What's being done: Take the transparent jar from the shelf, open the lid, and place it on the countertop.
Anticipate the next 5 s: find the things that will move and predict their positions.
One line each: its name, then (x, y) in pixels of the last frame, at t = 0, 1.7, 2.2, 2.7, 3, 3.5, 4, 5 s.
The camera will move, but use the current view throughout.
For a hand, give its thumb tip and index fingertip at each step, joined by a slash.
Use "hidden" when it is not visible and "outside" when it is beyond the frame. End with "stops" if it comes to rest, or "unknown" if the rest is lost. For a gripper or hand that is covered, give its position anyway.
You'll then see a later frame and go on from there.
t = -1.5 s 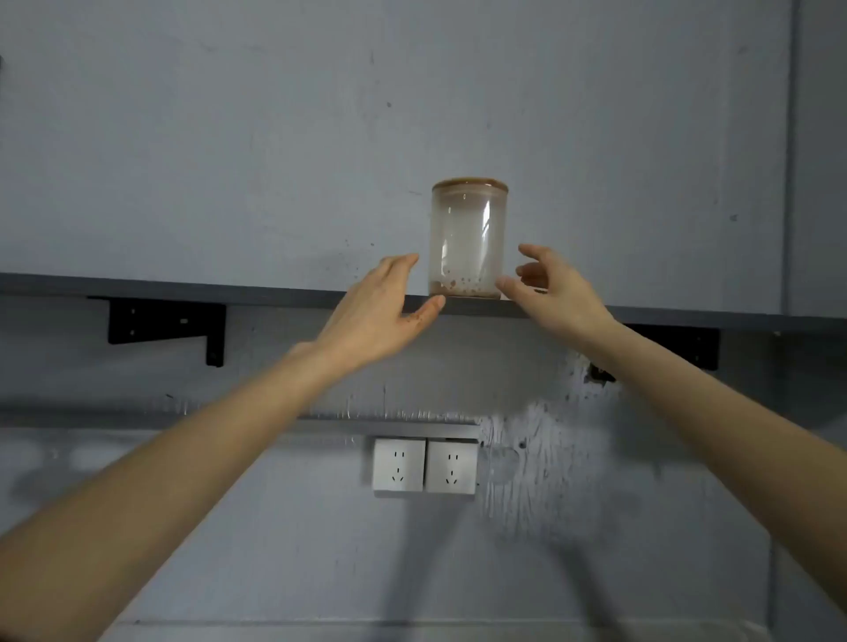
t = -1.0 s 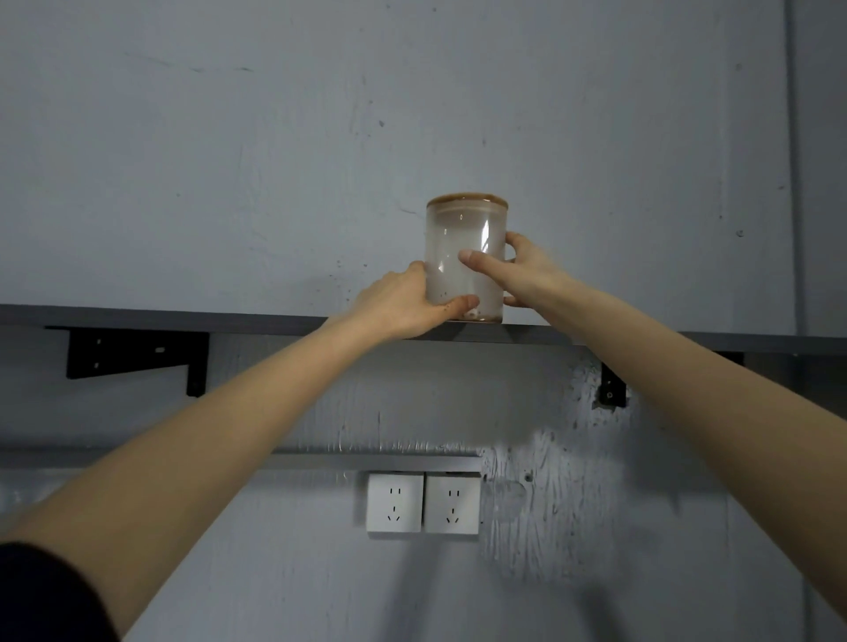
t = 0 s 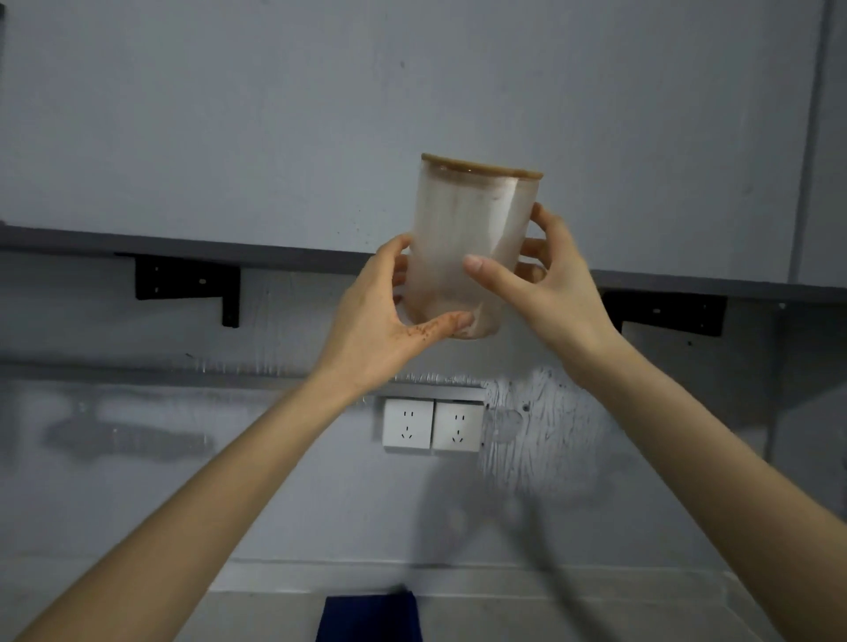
transparent jar: (466, 252) outside outside outside outside outside outside outside
round wooden lid: (482, 168) outside outside outside outside outside outside outside
left hand: (473, 324)/(420, 235) outside unknown
right hand: (460, 263)/(514, 199) outside outside outside outside outside outside outside

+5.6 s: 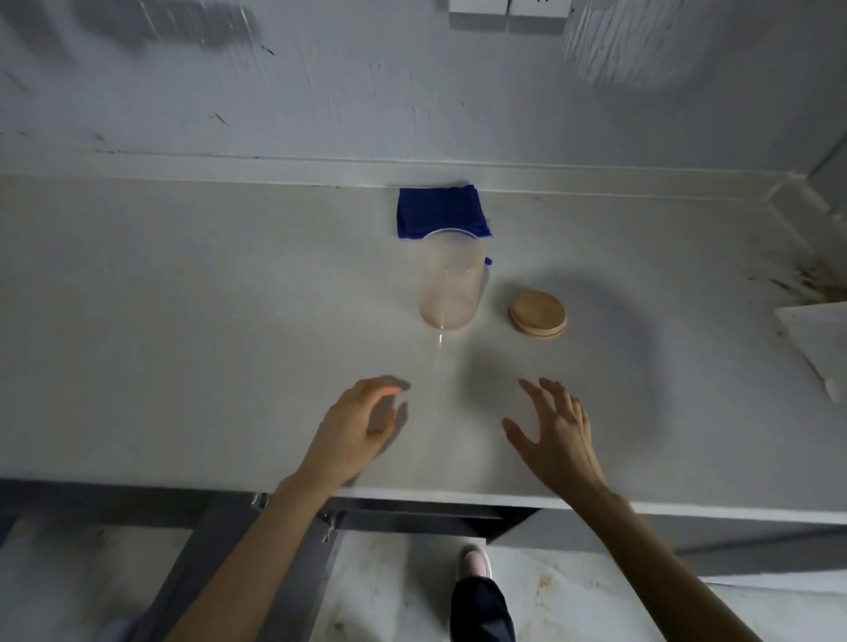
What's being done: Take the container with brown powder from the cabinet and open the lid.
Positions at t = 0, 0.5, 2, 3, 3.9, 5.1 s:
clear container of brown powder: hidden (368, 537) (397, 489) (379, 640) (424, 438) (431, 343)
teal lid with red latch: hidden (370, 522) (399, 459) (394, 581) (439, 370) (434, 292)
left hand: (404, 418)/(406, 394) (351, 563)/(368, 545) (406, 490)/(391, 453) outside/(384, 567) (449, 435)/(423, 363) (460, 342)/(434, 300)
right hand: (498, 424)/(518, 381) (459, 584)/(462, 536) (393, 488)/(408, 445) (389, 634)/(407, 539) (427, 422)/(454, 335) (401, 314)/(452, 247)

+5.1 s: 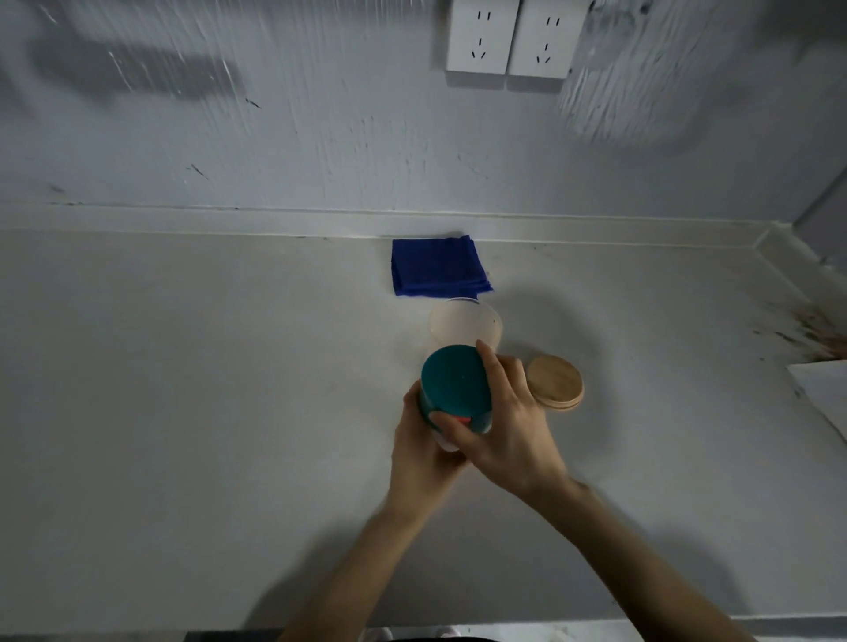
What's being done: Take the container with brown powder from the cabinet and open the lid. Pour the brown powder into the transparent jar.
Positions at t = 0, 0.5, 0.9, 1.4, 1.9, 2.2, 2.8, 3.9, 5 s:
clear container of brown powder: (450, 434) (449, 442) (447, 449) (446, 459) (441, 459) (445, 435) (448, 435) (450, 435) (470, 408)
teal lid with red latch: (457, 384) (454, 383) (451, 382) (454, 399) (457, 392) (511, 340) (576, 443) (547, 437) (567, 440)
right hand: (423, 415)/(475, 330) (423, 418)/(464, 326) (423, 413)/(461, 333) (435, 435)/(437, 350) (466, 420)/(426, 334) (523, 344)/(494, 297) (558, 410)/(558, 419) (505, 434)/(521, 376) (446, 459)/(472, 378)

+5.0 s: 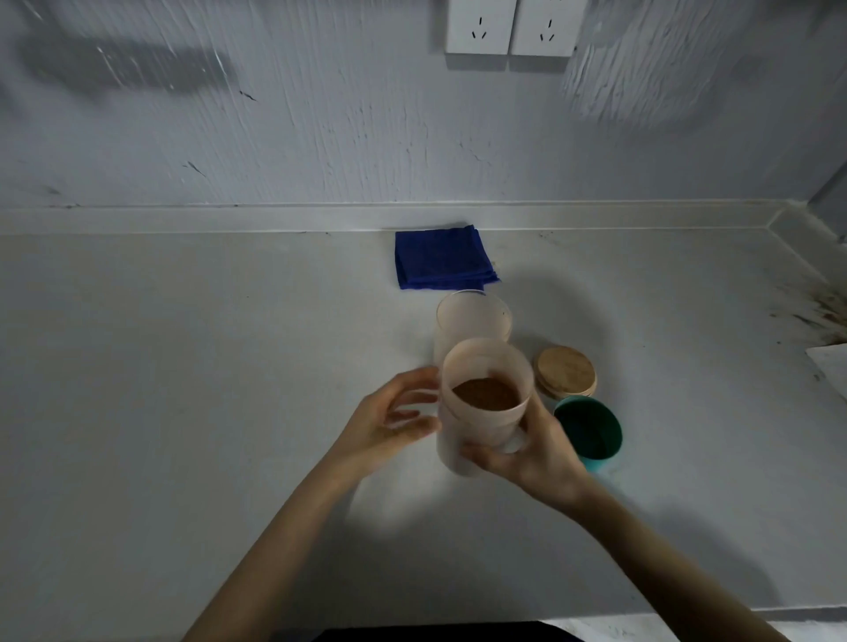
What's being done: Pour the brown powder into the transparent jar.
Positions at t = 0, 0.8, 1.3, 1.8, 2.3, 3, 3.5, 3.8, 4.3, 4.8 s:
clear container of brown powder: (482, 404) (543, 293) (536, 294) (535, 289) (528, 288) (521, 289) (522, 289) stops
left hand: (450, 426)/(442, 377) (497, 366)/(455, 290) (495, 366)/(465, 298) stops
right hand: (459, 457)/(484, 374) (550, 347)/(554, 262) (557, 342)/(544, 258) (557, 326)/(532, 244) (555, 317)/(520, 245) (553, 309)/(509, 245) (553, 309)/(509, 245) (557, 316)/(514, 247) (556, 311)/(513, 247) (557, 308)/(512, 248)

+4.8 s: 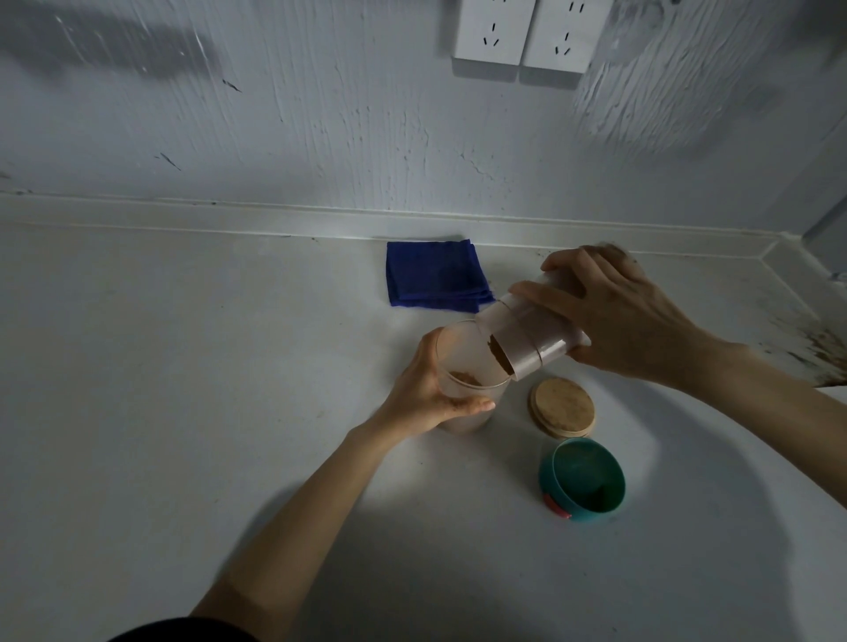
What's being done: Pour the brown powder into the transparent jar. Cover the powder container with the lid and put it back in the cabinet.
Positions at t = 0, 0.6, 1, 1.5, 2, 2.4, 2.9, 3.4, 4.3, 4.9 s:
clear container of brown powder: (533, 330) (531, 331) (533, 327) (531, 317) (569, 340) (506, 445) (455, 482) (461, 487) stops
teal lid with red latch: (581, 479) (581, 479) (581, 479) (581, 479) (581, 479) (581, 479) (581, 479) (583, 481) (587, 456) (572, 427)
left hand: (488, 404)/(459, 327) (489, 403)/(458, 326) (487, 404)/(458, 328) (487, 403)/(461, 326) (457, 395)/(430, 329) (453, 476)/(434, 419) (469, 536)/(449, 456) (469, 545)/(448, 455) stops
right hand: (565, 346)/(522, 281) (563, 344)/(516, 283) (566, 353)/(526, 280) (541, 364)/(540, 277) (542, 368)/(571, 307) (472, 497)/(518, 407) (422, 539)/(464, 438) (544, 513)/(633, 438) (591, 499)/(598, 423) (596, 446)/(560, 379)

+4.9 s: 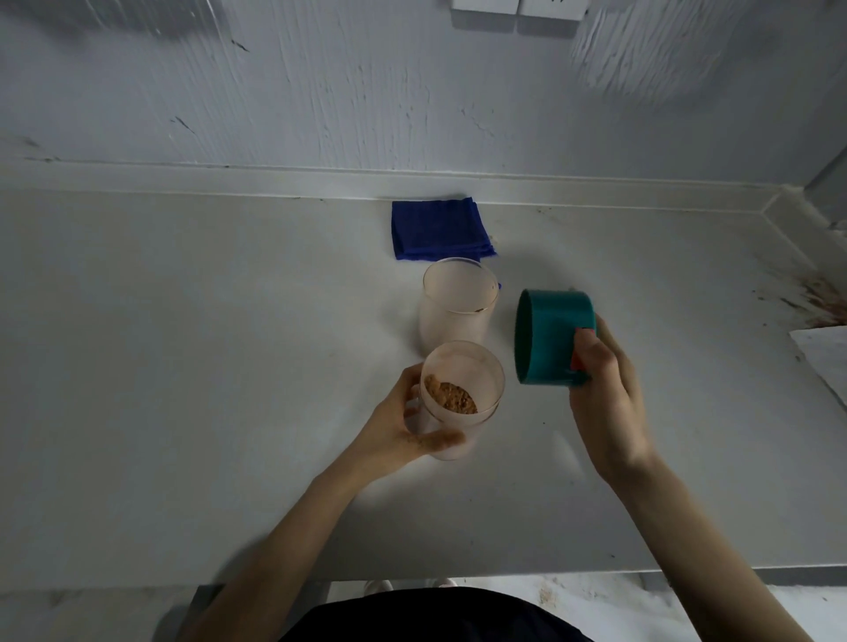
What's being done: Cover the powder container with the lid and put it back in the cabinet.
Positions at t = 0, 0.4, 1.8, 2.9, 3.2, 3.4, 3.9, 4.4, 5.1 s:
clear container of brown powder: (459, 397) (456, 404) (451, 422) (443, 434) (442, 435) (438, 422) (446, 413) (443, 435) outside
teal lid with red latch: (555, 338) (499, 347) (468, 363) (460, 376) (461, 376) (463, 370) (462, 361) (467, 379) (558, 605)
left hand: (463, 443)/(445, 376) (465, 440)/(444, 376) (463, 434)/(440, 372) (475, 443)/(458, 367) (468, 443)/(457, 382) (487, 425)/(458, 369) (471, 424)/(453, 365) (446, 451)/(438, 384) outside/(497, 609)
right hand: (569, 339)/(545, 299) (487, 357)/(492, 286) (459, 377)/(450, 314) (451, 408)/(430, 340) (445, 408)/(435, 340) (440, 391)/(452, 330) (452, 383)/(488, 310) (442, 443)/(471, 384) outside/(549, 616)

